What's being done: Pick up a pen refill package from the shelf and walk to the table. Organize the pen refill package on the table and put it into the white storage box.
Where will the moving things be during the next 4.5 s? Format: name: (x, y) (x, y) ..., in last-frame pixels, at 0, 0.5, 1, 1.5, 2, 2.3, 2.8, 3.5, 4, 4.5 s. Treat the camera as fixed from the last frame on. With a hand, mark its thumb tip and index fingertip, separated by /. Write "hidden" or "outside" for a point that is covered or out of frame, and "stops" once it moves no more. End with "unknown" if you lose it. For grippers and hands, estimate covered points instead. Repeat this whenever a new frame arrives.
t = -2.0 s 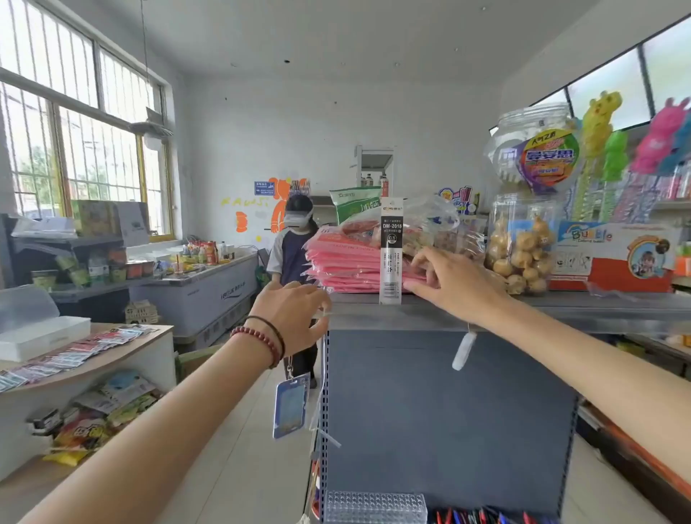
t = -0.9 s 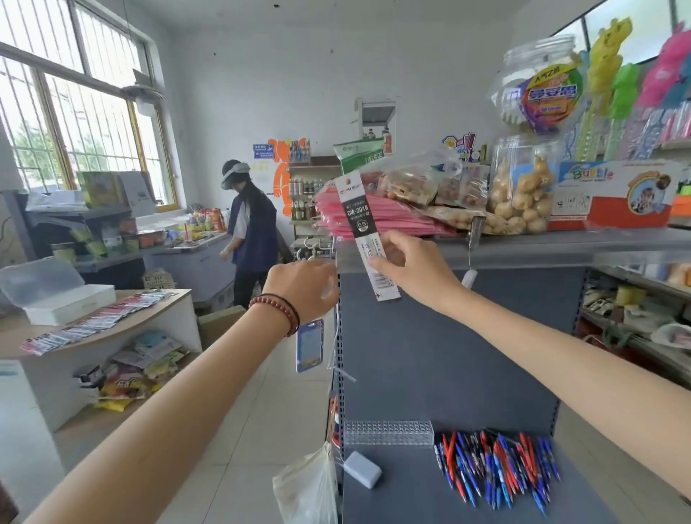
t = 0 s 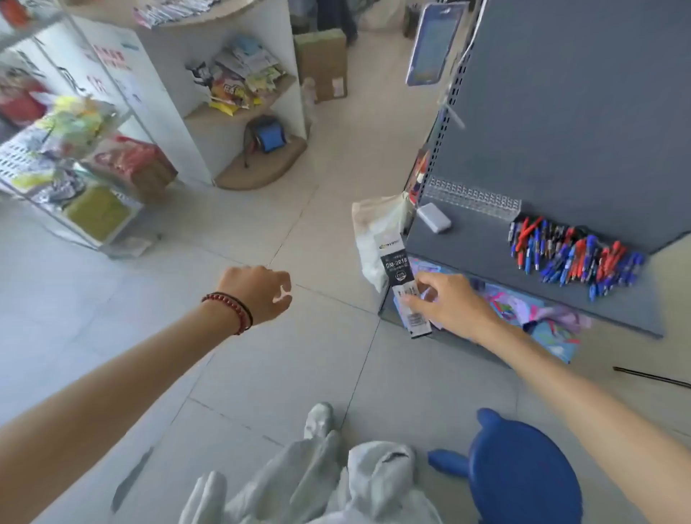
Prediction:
wide black-and-white DM-2018 refill package: (404, 284) (293, 274) (274, 228) (258, 175) (292, 148) (298, 111) (300, 62) (259, 12) (223, 2) (218, 26)
left hand: (296, 289)/(295, 282) (184, 308)/(185, 306) (206, 235)/(204, 241) (177, 176)/(180, 183) (216, 119)/(218, 124) (232, 86)/(234, 89) (242, 34)/(242, 36) outside outside outside
right hand: (402, 297)/(413, 301) (287, 282)/(292, 286) (261, 224)/(268, 227) (243, 164)/(245, 168) (274, 129)/(275, 134) (283, 90)/(283, 90) (284, 37)/(286, 42) outside outside outside

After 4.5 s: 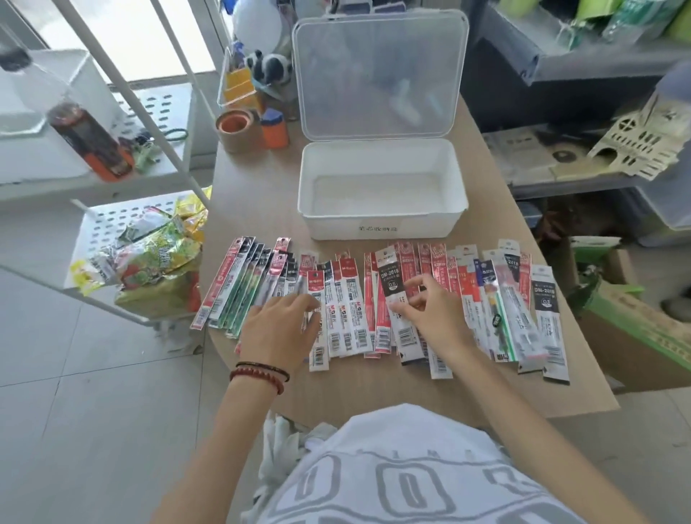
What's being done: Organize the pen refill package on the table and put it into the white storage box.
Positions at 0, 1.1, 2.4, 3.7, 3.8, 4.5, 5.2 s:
wide black-and-white DM-2018 refill package: (398, 304) (376, 297) stops
large pile of assorted refill packages: (373, 305) (380, 306) (359, 306) (388, 307) (386, 306) (382, 305) (389, 306)
left hand: (318, 309)/(317, 301) (381, 287)/(378, 284) (307, 288)/(274, 263) (367, 301)/(349, 266) (370, 297)/(348, 264) (357, 290)/(294, 266) (365, 293)/(325, 283)
right hand: (390, 301)/(403, 285) (482, 300)/(515, 276) (414, 293)/(460, 267) (396, 309)/(451, 256) (392, 305)/(441, 256) (387, 295)/(405, 254) (386, 295)/(389, 265)

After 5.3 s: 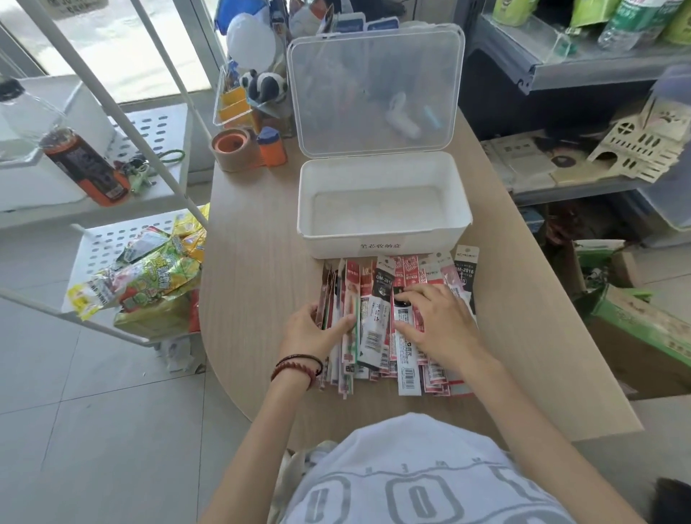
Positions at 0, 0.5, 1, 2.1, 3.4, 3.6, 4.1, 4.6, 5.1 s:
small bunch of refill packages: (338, 322) (340, 326) (328, 306) (278, 217) (279, 230) (293, 223) stops
black-topped white refill package: hidden hidden hidden (331, 192) (314, 199) (314, 199) (314, 199) (314, 199) hidden
red-topped refill package: hidden hidden (333, 291) (281, 196) (287, 210) (305, 207) (340, 199) (331, 205) (320, 213)
left hand: (357, 316)/(332, 312) (353, 324)/(333, 318) (339, 291)/(336, 285) (292, 203)/(285, 203) (297, 218)/(287, 217) (314, 217)/(299, 209) stops
right hand: (393, 315)/(394, 286) (389, 315)/(390, 285) (360, 298)/(362, 278) (330, 206)/(334, 202) (313, 203)/(314, 199) (310, 203)/(311, 205) (332, 194)/(330, 201) (328, 202)/(328, 200) (319, 224)/(323, 204)

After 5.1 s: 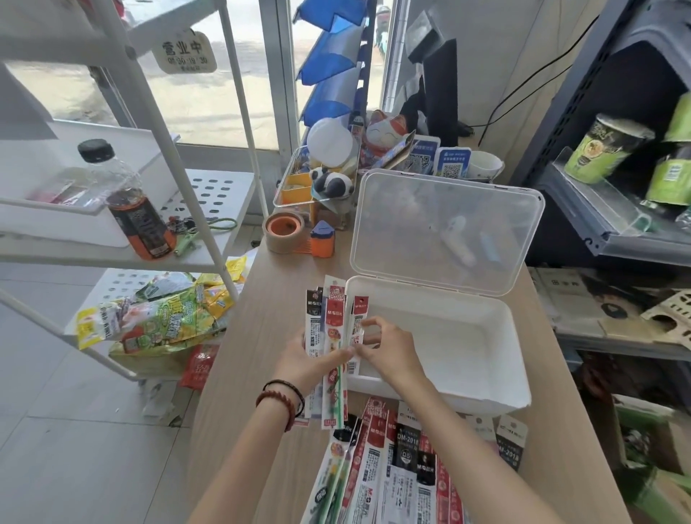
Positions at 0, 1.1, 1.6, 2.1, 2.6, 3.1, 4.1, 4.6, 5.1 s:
red-topped refill package: (356, 334) (361, 318) (361, 318) (361, 318) hidden hidden hidden hidden hidden
red-topped refill package: (334, 360) (341, 358) (345, 355) (377, 342) (375, 331) (359, 331) stops
narrow pink-red refill package: hidden hidden hidden (344, 354) (344, 354) (344, 353) (378, 339) (390, 334) (374, 335)
left hand: (358, 349)/(340, 334) (363, 359)/(348, 338) (347, 348)/(343, 343) (352, 346)/(342, 340) (351, 346)/(341, 338) (350, 347)/(340, 337) (353, 351)/(342, 348) stops
right hand: (352, 344)/(361, 321) (342, 340)/(348, 339) (352, 330)/(352, 335) (380, 312)/(376, 316) (373, 322)/(372, 315) (348, 358)/(352, 320) (383, 317)/(378, 322) (384, 314)/(382, 306) (375, 342)/(380, 320)

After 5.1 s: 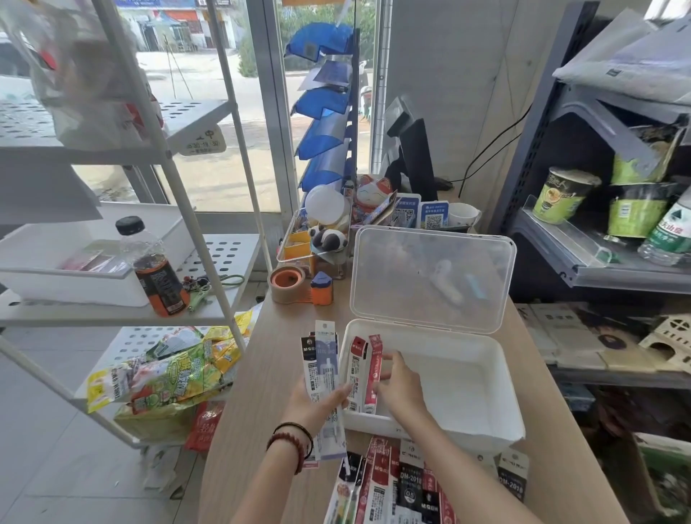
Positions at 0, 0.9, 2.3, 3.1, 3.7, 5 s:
small bunch of refill packages: (324, 390) (334, 407) (361, 377) (378, 370) (375, 368) (370, 359)
narrow pink-red refill package: (373, 374) (387, 397) stops
pale blue refill package: (329, 387) (345, 444) (452, 444) (466, 423) stops
left hand: (352, 387)/(341, 385) (361, 403)/(354, 409) (389, 379)/(376, 369) (400, 372)/(388, 363) (399, 365)/(390, 360) (393, 361)/(387, 366)
right hand: (375, 381)/(378, 360) (368, 369)/(370, 372) (379, 365)/(387, 356) (424, 388)/(420, 362) (406, 380)/(410, 363) (412, 373)/(415, 367)

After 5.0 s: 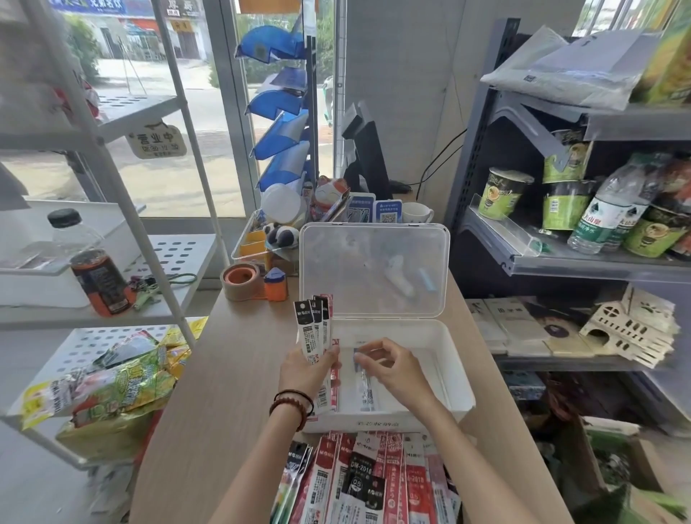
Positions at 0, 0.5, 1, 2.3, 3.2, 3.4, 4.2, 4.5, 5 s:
small bunch of refill packages: (315, 346) (319, 351) (326, 350) (318, 350) (326, 352) (327, 352) (314, 348) (269, 347) (259, 369)
narrow red refill package: (328, 319) (339, 328) (376, 344) (344, 372) (335, 378) stops
black-topped white refill package: hidden hidden (342, 345) (339, 346) (345, 351) (347, 350) (357, 355) (332, 360) (309, 372)
left hand: (337, 346)/(332, 352) (343, 351)/(333, 348) (343, 359)/(338, 359) (340, 348)/(337, 353) (345, 351)/(342, 351) (345, 351)/(343, 354) (340, 346)/(338, 352) (297, 348)/(292, 349) (277, 370)/(276, 369)
right hand: (353, 355)/(359, 350) (349, 352)/(351, 351) (377, 343)/(376, 345) (344, 395)/(343, 361) (349, 350)/(346, 360) (348, 352)/(346, 349) (350, 354)/(360, 355) (331, 360)/(332, 351) (301, 382)/(307, 365)

